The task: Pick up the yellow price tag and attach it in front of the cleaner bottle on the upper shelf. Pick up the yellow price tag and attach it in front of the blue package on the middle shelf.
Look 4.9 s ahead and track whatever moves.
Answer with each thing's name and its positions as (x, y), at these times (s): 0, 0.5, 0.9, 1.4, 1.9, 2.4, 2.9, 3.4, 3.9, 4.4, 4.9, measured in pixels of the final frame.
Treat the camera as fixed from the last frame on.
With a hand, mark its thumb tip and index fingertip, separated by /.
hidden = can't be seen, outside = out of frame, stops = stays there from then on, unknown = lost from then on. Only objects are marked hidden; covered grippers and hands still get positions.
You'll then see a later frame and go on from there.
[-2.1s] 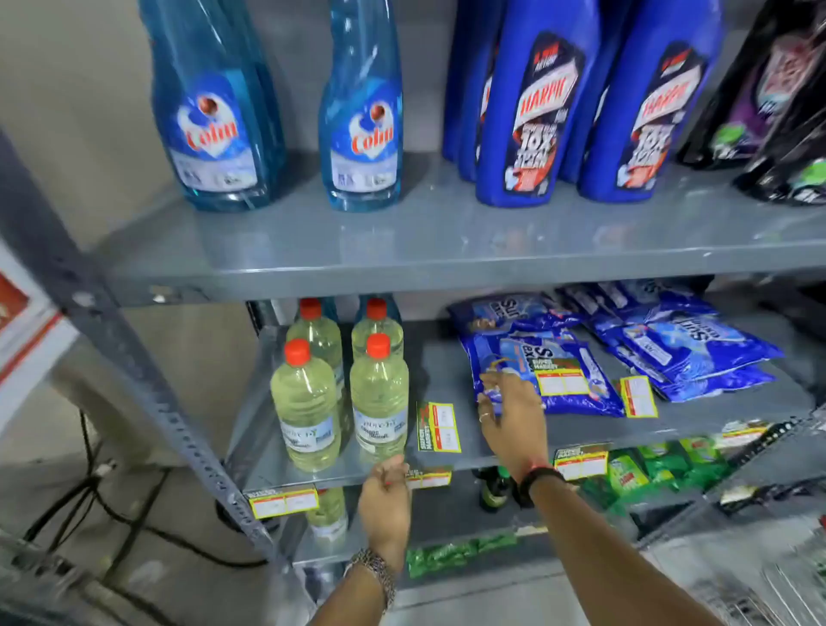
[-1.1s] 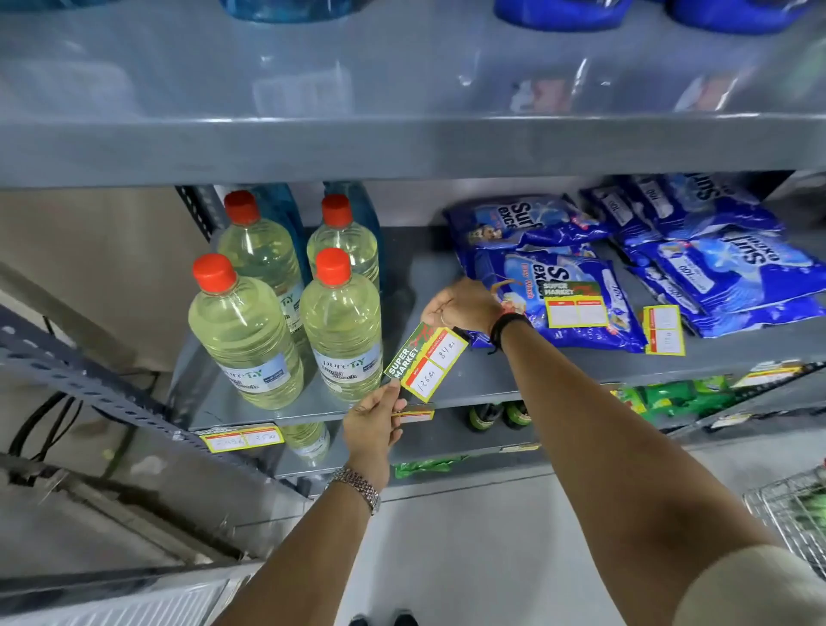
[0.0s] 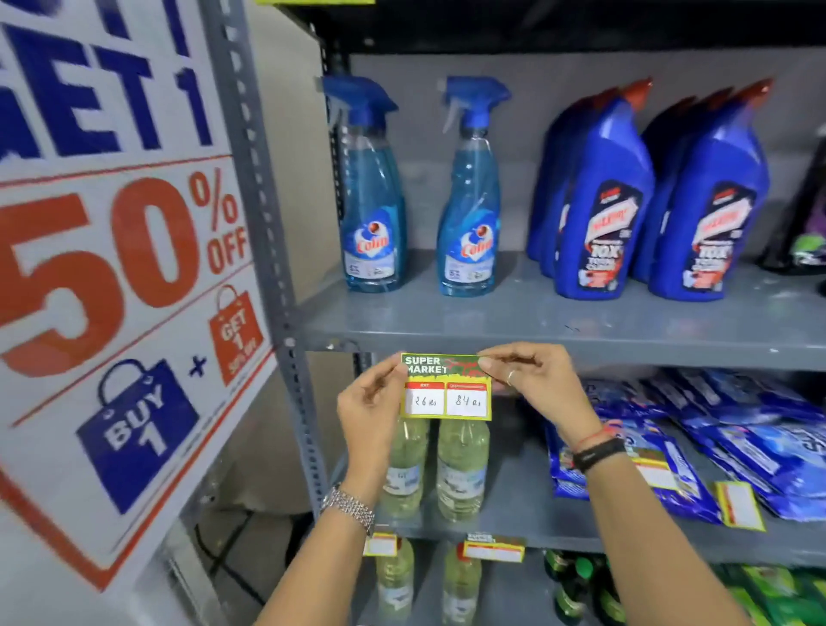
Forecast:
yellow price tag marked 84 Rs: (447, 386) (414, 243) (417, 330) (420, 365) (421, 361) (420, 364) (401, 358) (369, 363) stops
yellow price tag marked 124 Rs: (652, 470) (652, 470) (652, 470) (652, 470) (652, 470) (652, 470) (652, 470) (652, 470) (636, 467) (662, 470) outside
left hand: (404, 369)/(403, 356) (363, 218)/(362, 207) (373, 303)/(371, 299) (379, 344)/(378, 339) (382, 332)/(370, 336) (392, 330)/(392, 323) (360, 350)/(381, 324) (582, 475)/(588, 463) (614, 439)/(609, 444) (637, 438)/(632, 451) (794, 316)/(801, 327)
right hand: (483, 366)/(479, 359) (455, 213)/(454, 197) (451, 308)/(452, 302) (454, 344)/(448, 342) (434, 340)/(455, 337) (428, 336)/(436, 317) (480, 339)/(457, 327) (724, 467)/(705, 458) (659, 447)/(659, 453) (694, 451)/(687, 450) outside

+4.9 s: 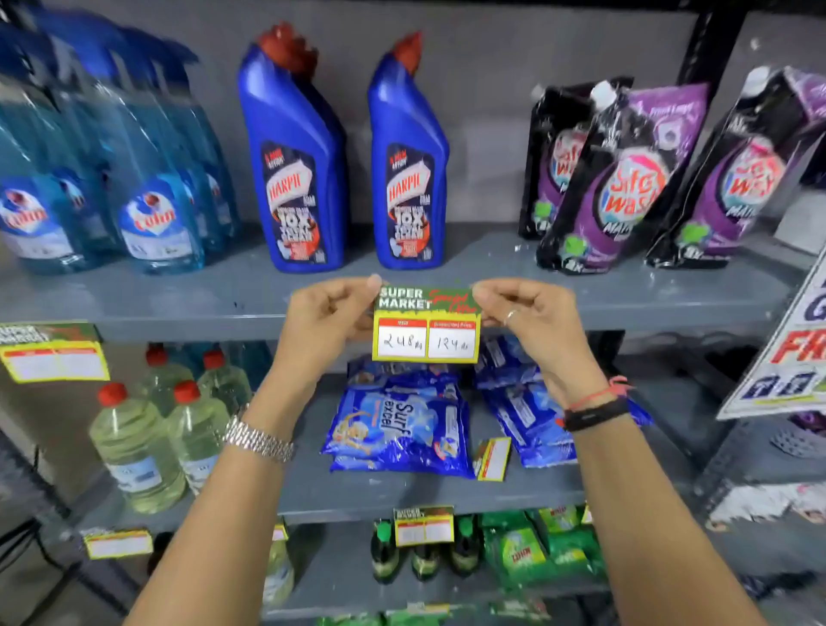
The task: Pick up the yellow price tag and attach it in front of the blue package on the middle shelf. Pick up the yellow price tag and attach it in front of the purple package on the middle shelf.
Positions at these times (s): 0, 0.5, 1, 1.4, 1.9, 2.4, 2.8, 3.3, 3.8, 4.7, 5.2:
yellow price tag marked 124 Rs: (427, 324) (392, 216) (343, 342) stops
yellow price tag marked 125 Rs: (492, 458) (492, 458) (492, 458) (492, 458) (492, 458) (492, 458) (492, 458) (492, 458) (496, 454) (549, 399) (594, 337)
left hand: (378, 281)/(392, 292) (323, 165)/(339, 177) (296, 308)/(298, 314) (300, 313)/(303, 316) (309, 310)/(298, 322) (328, 314)/(332, 303) (302, 319)/(323, 296) (433, 439)/(450, 428) (484, 475)/(496, 480) (519, 414)/(532, 414) (562, 317)/(569, 314)
right hand: (474, 293)/(472, 290) (447, 175)/(445, 168) (380, 313)/(376, 312) (379, 315)/(379, 315) (378, 318)/(387, 320) (345, 314)/(365, 293) (388, 313)/(365, 292) (542, 391)/(520, 383) (520, 424)/(510, 419) (569, 358)/(555, 373) (642, 309)/(627, 306)

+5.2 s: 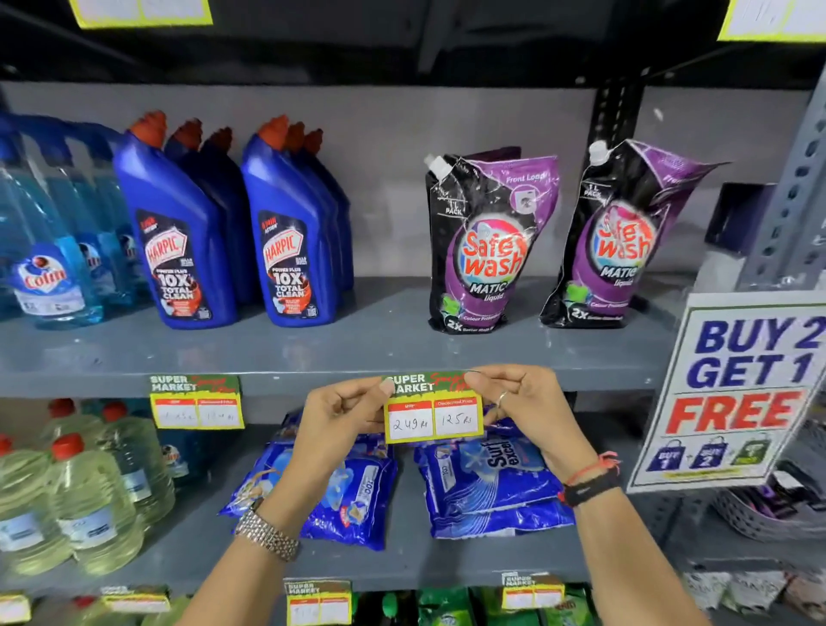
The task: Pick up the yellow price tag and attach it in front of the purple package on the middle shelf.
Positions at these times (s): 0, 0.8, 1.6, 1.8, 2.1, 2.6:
yellow price tag marked 125 Rs: (432, 405) (522, 316) (551, 395) stops
left hand: (391, 384)/(402, 381) (479, 297)/(479, 289) (534, 378)/(530, 377) (533, 382)/(526, 383) (543, 377)/(533, 357) (535, 369)/(537, 357)
right hand: (468, 378)/(462, 374) (562, 272)/(563, 262) (595, 374)/(593, 372) (589, 374)/(591, 372) (577, 371)/(611, 348) (589, 366)/(587, 353)

